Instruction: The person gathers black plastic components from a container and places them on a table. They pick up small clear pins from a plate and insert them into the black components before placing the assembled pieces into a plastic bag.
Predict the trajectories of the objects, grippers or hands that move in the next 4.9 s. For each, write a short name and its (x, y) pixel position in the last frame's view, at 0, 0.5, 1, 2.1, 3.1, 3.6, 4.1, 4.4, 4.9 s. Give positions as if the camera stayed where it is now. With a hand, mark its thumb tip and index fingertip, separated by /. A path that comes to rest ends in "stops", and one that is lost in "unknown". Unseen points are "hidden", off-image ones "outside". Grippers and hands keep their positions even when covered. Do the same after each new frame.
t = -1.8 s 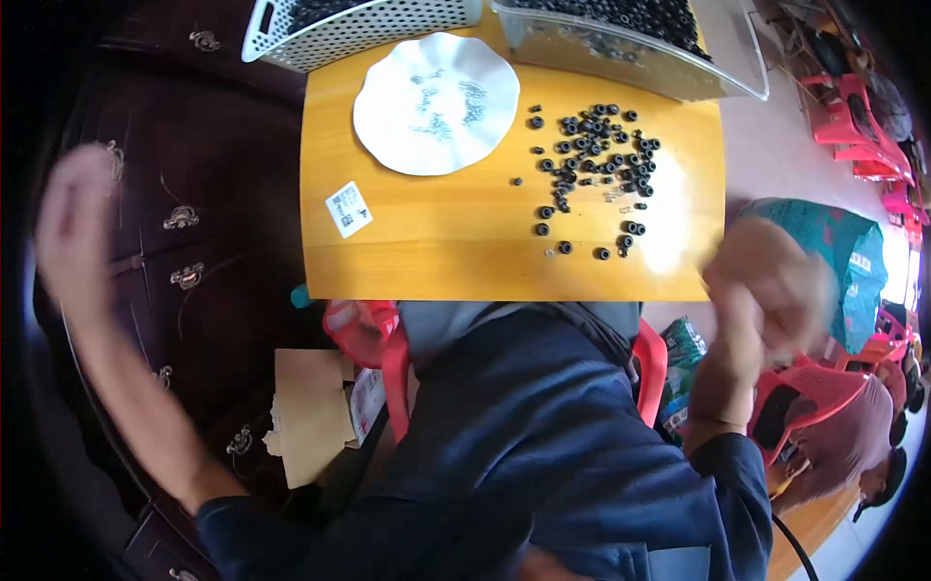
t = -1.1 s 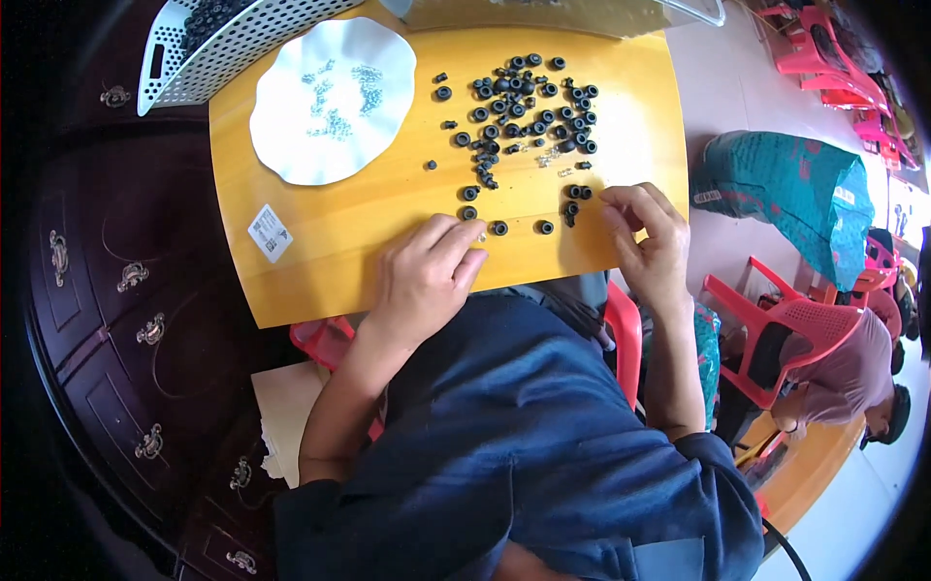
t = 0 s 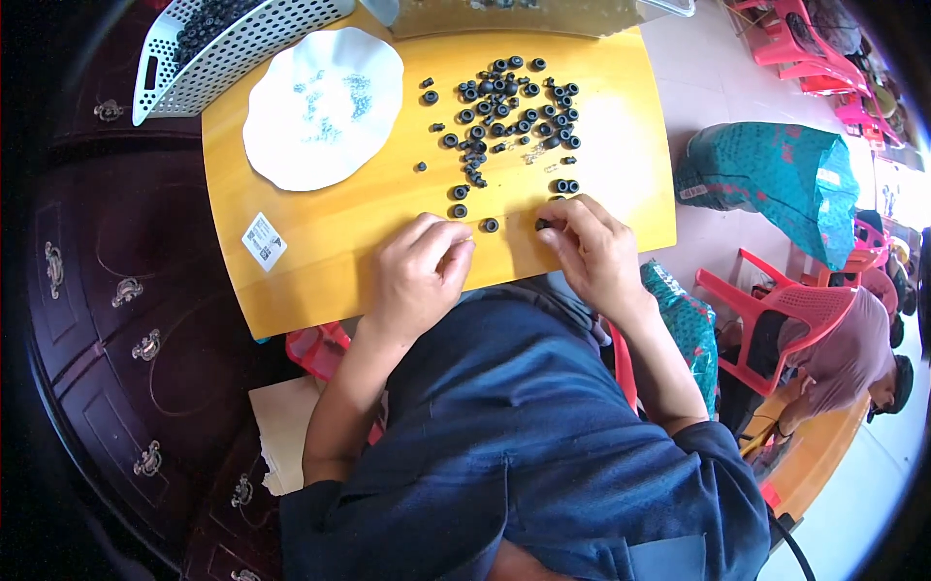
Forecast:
black round plastic housing: (543, 225) (538, 227) (532, 238) (653, 203) (523, 203) (515, 213) (498, 252) (485, 250) (491, 263)
small metal spring: hidden (500, 237) (521, 238) hidden hidden hidden hidden hidden hidden
left hand: (463, 240)/(465, 234) (495, 241)/(497, 228) (517, 239)/(518, 227) (545, 223)/(560, 211) (507, 219)/(501, 206) (506, 231)/(492, 219) (506, 271)/(506, 232) (503, 267)/(489, 233) (502, 279)/(495, 245)
right hand: (547, 232)/(551, 218) (545, 235)/(537, 209) (537, 245)/(533, 218) (662, 208)/(645, 183) (539, 200)/(527, 184) (527, 206)/(516, 196) (517, 249)/(512, 213) (500, 245)/(505, 208) (500, 261)/(506, 216)

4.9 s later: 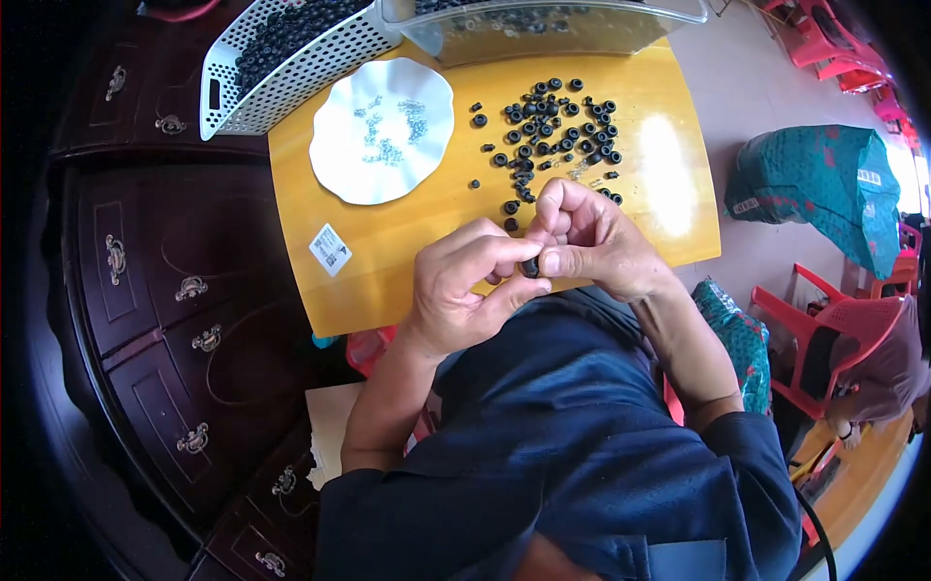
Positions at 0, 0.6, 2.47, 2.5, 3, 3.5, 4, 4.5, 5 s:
black round plastic housing: hidden hidden (602, 208) (602, 208) (605, 215) (629, 215) (608, 215) (592, 214) (587, 217)
left hand: (545, 283)/(537, 251) (550, 280)/(532, 260) (519, 229)/(520, 212) (526, 224)/(527, 207) (568, 183)/(570, 180) (575, 178)/(572, 172) (580, 226)/(578, 218) (551, 218)/(554, 211) (567, 218)/(583, 182)
right hand: (540, 265)/(547, 225) (540, 266)/(548, 236) (609, 220)/(611, 197) (606, 220)/(609, 197) (608, 222)/(613, 206) (629, 222)/(630, 209) (615, 222)/(610, 202) (596, 223)/(596, 203) (591, 228)/(591, 207)

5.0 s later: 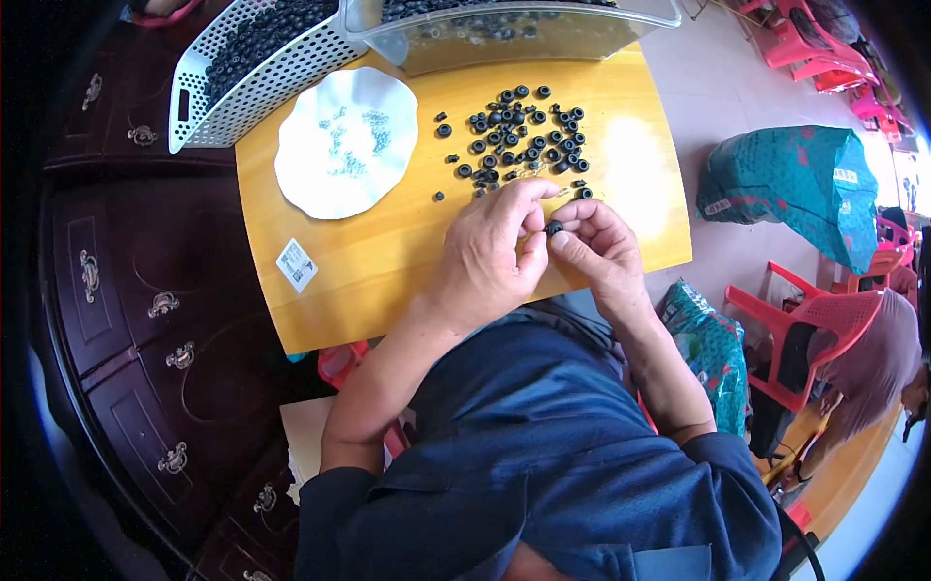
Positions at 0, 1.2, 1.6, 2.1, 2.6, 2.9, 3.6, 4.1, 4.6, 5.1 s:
black round plastic housing: (554, 228) (560, 223) (573, 215) (580, 216) hidden hidden hidden hidden hidden hidden
small metal spring: hidden (516, 219) (516, 219) (523, 219) (531, 219) (550, 226) (546, 236) (541, 235) (537, 234) (532, 234)
left hand: (534, 230)/(549, 194) (500, 228)/(501, 180) (422, 233)/(429, 196) (503, 224)/(524, 188) (520, 220)/(543, 183) (540, 228)/(542, 178) (540, 239)/(561, 197) (524, 238)/(567, 201) (525, 239)/(549, 190) (527, 234)/(528, 183)
right hand: (558, 239)/(558, 217) (562, 235)/(564, 216) (579, 222)/(576, 206) (589, 222)/(581, 200) (586, 227)/(568, 224) (560, 224)/(540, 228) (556, 229)/(543, 237) (544, 232)/(533, 237) (541, 231)/(534, 243) (541, 225)/(528, 238)

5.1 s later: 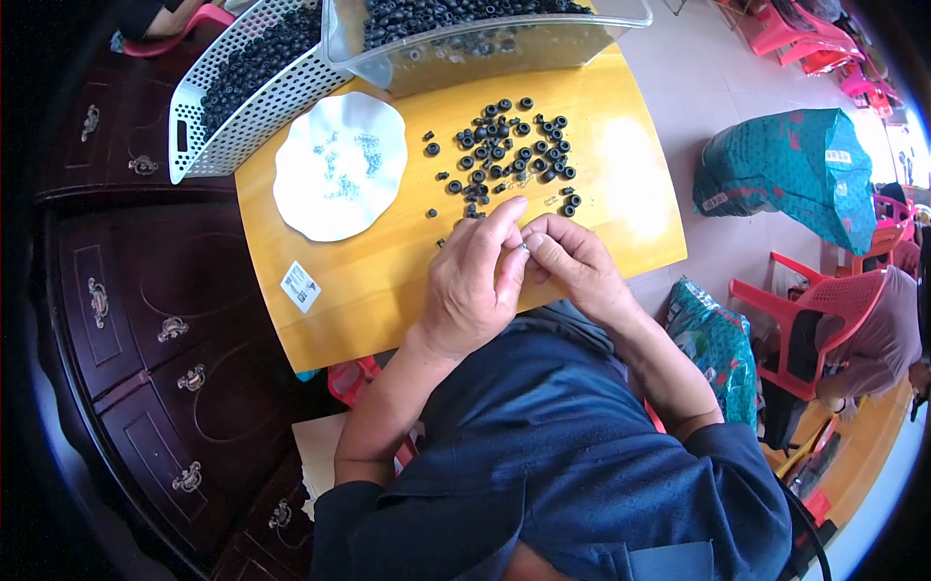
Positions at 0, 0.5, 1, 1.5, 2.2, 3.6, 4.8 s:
black round plastic housing: hidden hidden hidden hidden (566, 194) (506, 299) (504, 315)
left hand: (519, 246)/(515, 197) (519, 241)/(514, 199) (520, 245)/(514, 208) (505, 267)/(493, 233) (484, 294)/(471, 266) (491, 317)/(479, 298) (497, 316)/(489, 291)
right hand: (532, 236)/(521, 249) (541, 241)/(540, 239) (543, 245)/(546, 242) (563, 213)/(566, 208) (567, 206)/(573, 195) (512, 301)/(496, 290) (508, 312)/(494, 306)

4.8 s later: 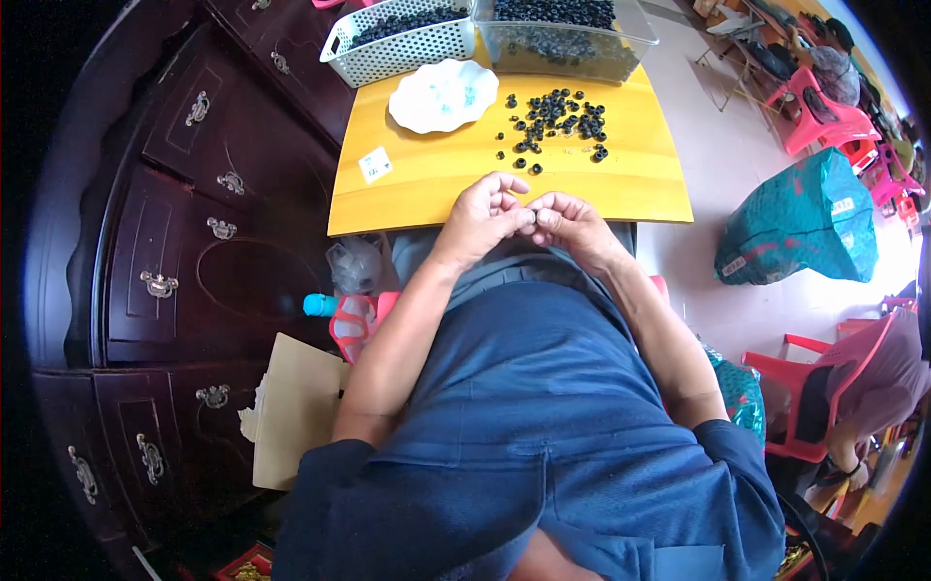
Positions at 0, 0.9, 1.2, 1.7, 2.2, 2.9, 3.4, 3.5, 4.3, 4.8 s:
black round plastic housing: (534, 216) (566, 193) (566, 192) (558, 194) (547, 194) hidden hidden hidden (547, 190) (540, 194)
small black plastic plunger: hidden hidden hidden hidden hidden hidden hidden hidden (522, 178) (536, 193)
left hand: (529, 210)/(527, 191) (513, 152)/(512, 151) (522, 156)/(522, 151) (511, 157)/(503, 159) (511, 182)/(506, 176) (544, 214)/(530, 211) (554, 200)/(552, 187) (553, 202)/(556, 185) (521, 182)/(525, 166) (531, 192)/(535, 183)
right hand: (538, 213)/(527, 211) (575, 192)/(561, 186) (576, 189)/(562, 185) (569, 195)/(555, 188) (559, 192)/(548, 189) (548, 209)/(537, 207) (564, 194)/(551, 190) (562, 193)/(552, 191) (560, 189)/(548, 184) (553, 192)/(541, 187)

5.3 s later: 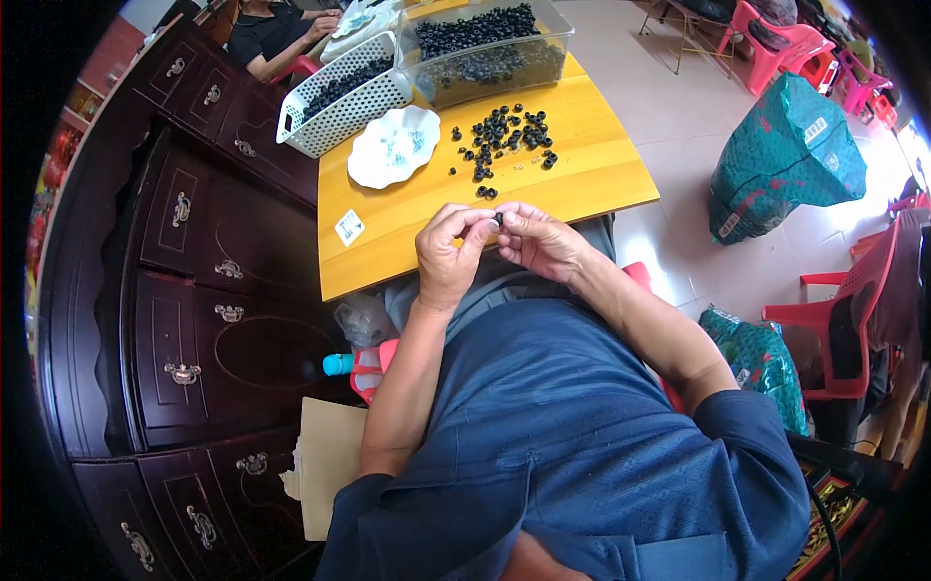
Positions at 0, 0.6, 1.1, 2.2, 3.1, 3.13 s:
left hand: (491, 222)/(489, 216) (497, 227)/(498, 217) (504, 239)/(506, 226) (343, 110)/(341, 103) (373, 322)/(343, 333) (376, 326)/(344, 337)
right hand: (509, 214)/(498, 213) (511, 217)/(502, 215) (507, 228)/(509, 216) (535, 246)/(534, 239) (515, 190)/(508, 212) (512, 189)/(505, 211)

